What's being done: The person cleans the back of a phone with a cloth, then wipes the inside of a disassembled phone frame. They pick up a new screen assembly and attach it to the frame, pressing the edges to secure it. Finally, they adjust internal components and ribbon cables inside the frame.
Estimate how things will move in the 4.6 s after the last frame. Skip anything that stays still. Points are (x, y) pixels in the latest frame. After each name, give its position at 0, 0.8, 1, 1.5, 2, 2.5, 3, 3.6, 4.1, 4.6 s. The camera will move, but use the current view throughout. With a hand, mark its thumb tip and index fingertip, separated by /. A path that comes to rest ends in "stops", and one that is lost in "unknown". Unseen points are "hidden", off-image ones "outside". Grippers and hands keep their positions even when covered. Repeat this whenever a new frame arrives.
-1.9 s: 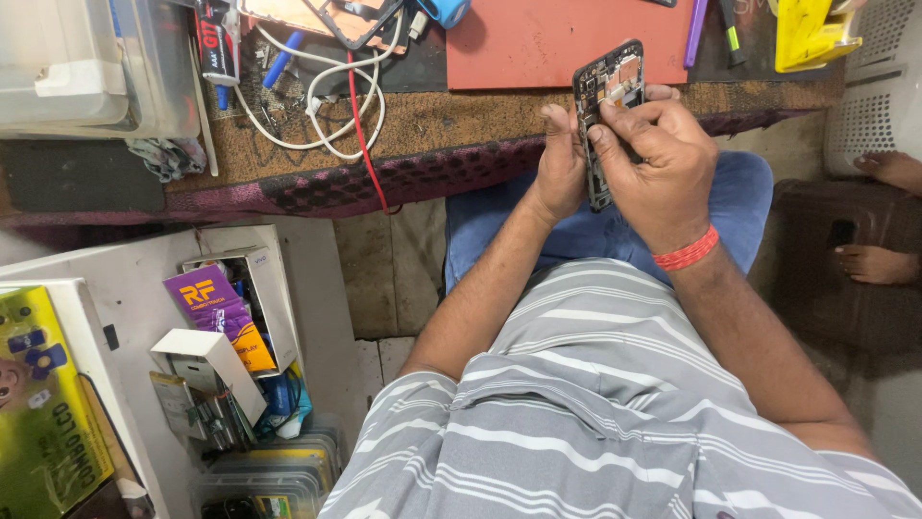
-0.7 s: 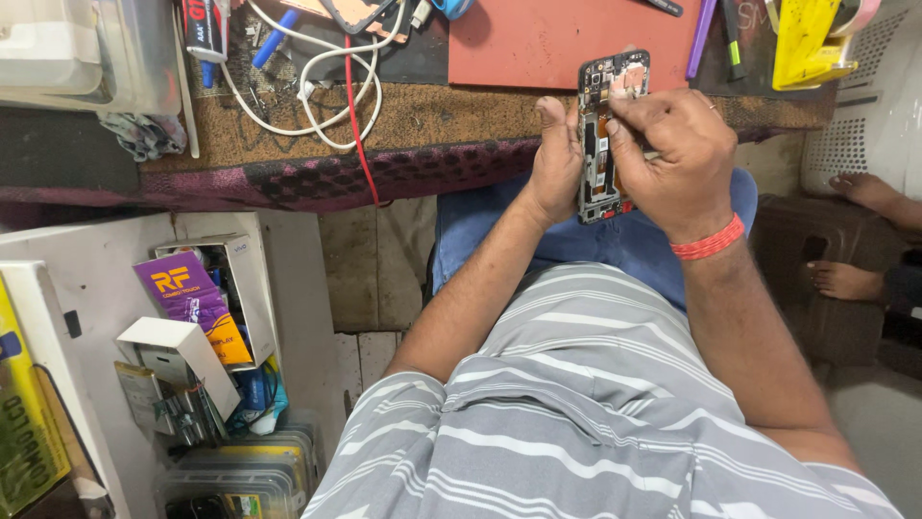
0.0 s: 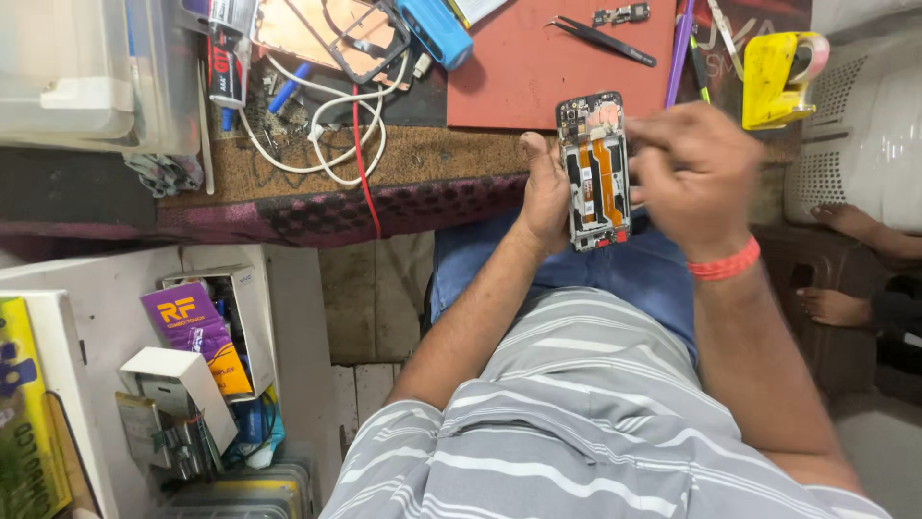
disassembled phone frame with orange ribbon cables: (595, 172) (593, 178) (597, 176) (599, 184) (598, 185) (605, 179) (609, 188) (589, 182) stops
left hand: (522, 131)/(617, 118) (541, 134)/(607, 137) (558, 143)/(609, 130) (615, 177)/(605, 142) (614, 175)/(603, 139) (618, 169)/(591, 122) (611, 169)/(577, 119) (588, 150)/(557, 123) (589, 154)/(588, 140) (585, 166)/(587, 155)
right hand: (653, 144)/(636, 133) (617, 147)/(630, 147) (631, 154)/(645, 159) (672, 160)/(663, 140) (660, 166)/(647, 150) (654, 152)/(666, 141) (636, 156)/(646, 158) (607, 165)/(625, 146) (606, 165)/(616, 146) (606, 177)/(622, 168)

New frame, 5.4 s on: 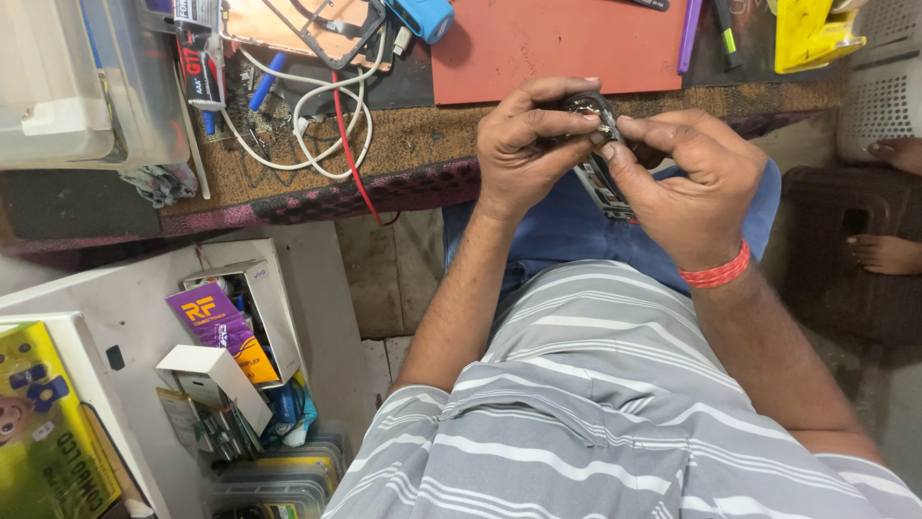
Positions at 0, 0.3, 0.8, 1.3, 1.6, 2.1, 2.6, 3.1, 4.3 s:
disassembled phone frame with orange ribbon cables: (602, 153) (603, 153) (601, 154) (600, 155) (602, 156) (574, 120) (553, 121) (543, 116) (546, 111)
left hand: (598, 140)/(590, 121) (599, 141)/(590, 122) (596, 135)/(587, 121) (597, 136)/(586, 124) (598, 137)/(588, 124) (555, 91)/(533, 76) (541, 95)/(515, 50) (535, 116)/(520, 91) (530, 108)/(514, 86)
right hand: (608, 141)/(625, 125) (611, 145)/(627, 135) (606, 153)/(616, 147) (608, 160)/(613, 147) (607, 157)/(614, 143) (584, 95)/(590, 74) (548, 88)/(556, 84) (536, 113)/(557, 112) (549, 96)/(560, 92)

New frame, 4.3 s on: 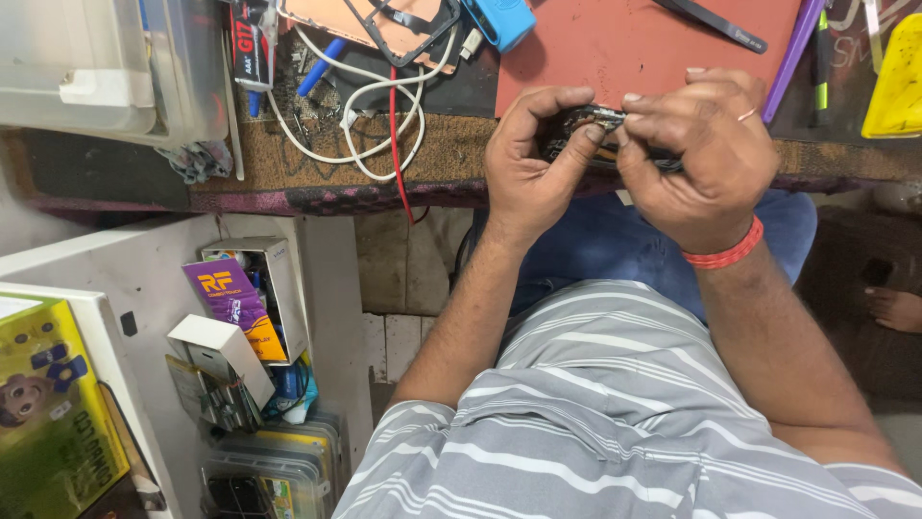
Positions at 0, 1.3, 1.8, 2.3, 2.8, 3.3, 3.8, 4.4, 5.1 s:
disassembled phone frame with orange ribbon cables: (614, 140) (617, 129) (611, 131) (616, 132) (614, 131) (614, 132) (614, 132) (619, 131) (632, 111)
left hand: (596, 131)/(583, 105) (609, 115)/(600, 85) (593, 115)/(580, 106) (590, 122)/(585, 111) (590, 120)/(582, 113) (592, 111)/(565, 98) (590, 111)/(548, 110) (593, 105)/(558, 83) (588, 74)/(586, 72)
right hand: (622, 126)/(636, 125) (641, 111)/(647, 114) (626, 106)/(630, 105) (633, 112)/(633, 106) (621, 106)/(627, 108) (628, 112)/(633, 114) (619, 121)/(620, 114) (614, 97)/(626, 97) (620, 61)/(625, 41)

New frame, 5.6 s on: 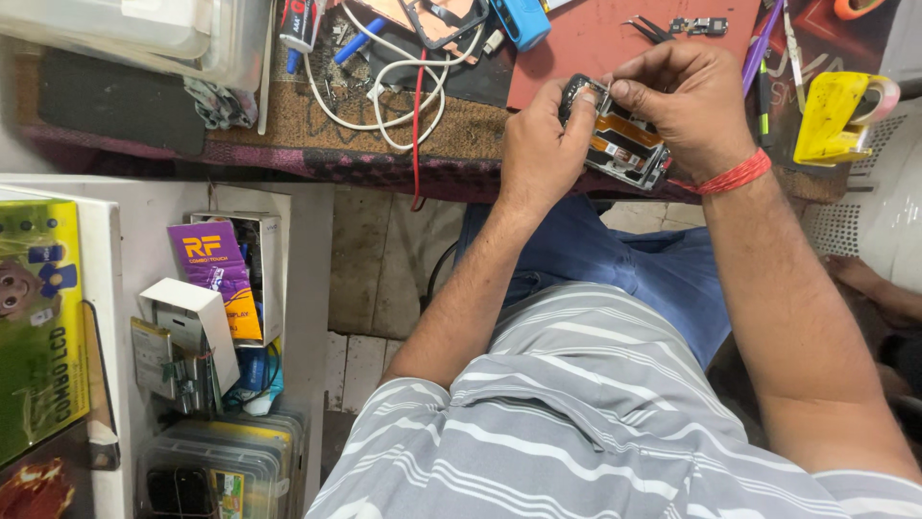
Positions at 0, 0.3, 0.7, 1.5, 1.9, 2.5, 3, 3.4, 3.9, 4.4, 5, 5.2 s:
disassembled phone frame with orange ribbon cables: (615, 134) (617, 132) (610, 135) (618, 157) (611, 152) (613, 148) (614, 148) (615, 145) (616, 138) (618, 132) stops
left hand: (589, 91)/(584, 89) (590, 93)/(585, 88) (591, 104)/(586, 86) (593, 149)/(591, 125) (593, 145)/(587, 107) (603, 143)/(595, 105) (604, 142)/(593, 114) (604, 139)/(594, 114) (606, 133)/(592, 108) (604, 126)/(595, 100) (603, 125)/(599, 115) (599, 123)/(597, 116)
right hand: (617, 86)/(622, 76) (635, 74)/(629, 70) (628, 102)/(637, 88) (612, 145)/(623, 137) (608, 148)/(619, 136) (614, 146)/(622, 134) (615, 147)/(621, 132) (614, 146)/(621, 134) (616, 136)/(622, 128) (625, 133)/(627, 125) (628, 128)/(626, 120) (627, 124)/(624, 121)

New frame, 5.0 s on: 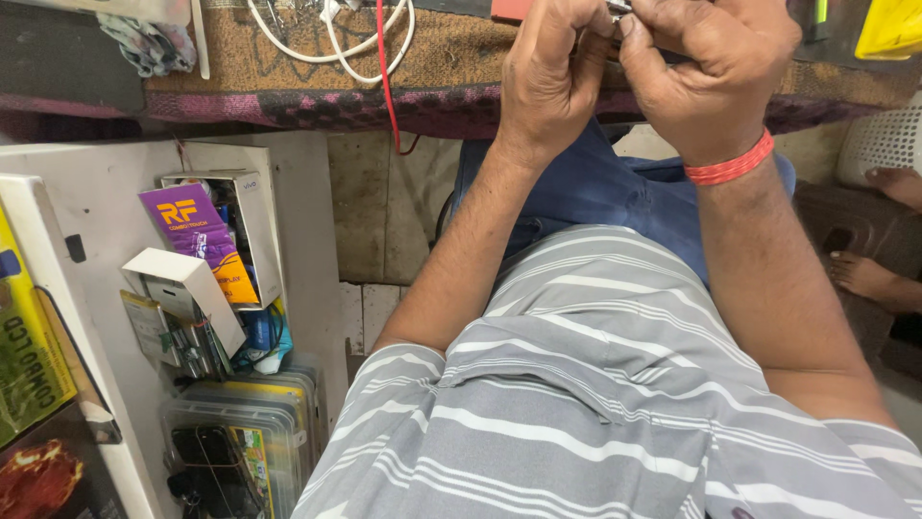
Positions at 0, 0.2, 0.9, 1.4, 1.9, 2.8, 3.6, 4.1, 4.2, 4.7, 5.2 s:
disassembled phone frame with orange ribbon cables: (631, 26) (631, 26) (626, 26) (626, 30) (627, 33) (614, 38) (618, 54) (613, 38) (614, 38) (614, 36) (618, 25)
left hand: (611, 24)/(605, 12) (606, 23)/(603, 13) (608, 25)/(600, 16) (608, 26)/(598, 22) (608, 29)/(595, 28) (604, 17)/outside outside outside outside outside (607, 3)/outside
right hand: (641, 25)/(638, 14) (640, 20)/(634, 16) (636, 24)/(629, 11) (636, 25)/(630, 11) (633, 30)/(629, 11) (633, 1)/(629, 2) outside (622, 21)/(613, 4) (622, 22)/(611, 2) (628, 25)/(617, 3) (621, 20)/outside

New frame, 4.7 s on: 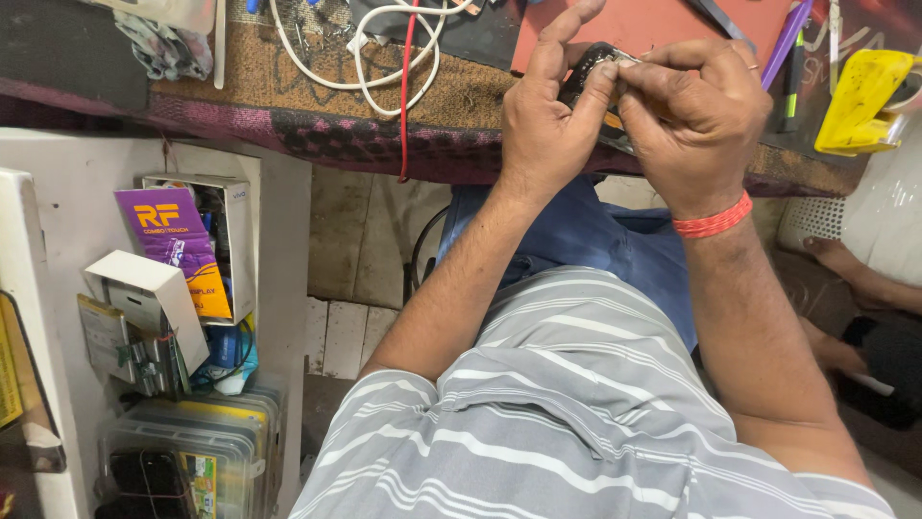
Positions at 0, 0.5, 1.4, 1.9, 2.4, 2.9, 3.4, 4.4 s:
disassembled phone frame with orange ribbon cables: (621, 104) (625, 95) (635, 91) (634, 86) (619, 138) (589, 193) (594, 180) (604, 175)
left hand: (611, 67)/(591, 14) (616, 73)/(611, 21) (614, 52)/(610, 19) (612, 54)/(609, 10) (604, 68)/(583, 21) (598, 145)/(588, 118) (611, 145)/(603, 111) (620, 128)/(606, 100)
right hand: (635, 96)/(628, 76) (629, 91)/(627, 72) (643, 55)/(637, 34) (634, 40)/(639, 33) (635, 88)/(634, 65) (636, 149)/(634, 139) (640, 131)/(642, 130) (655, 131)/(647, 123)

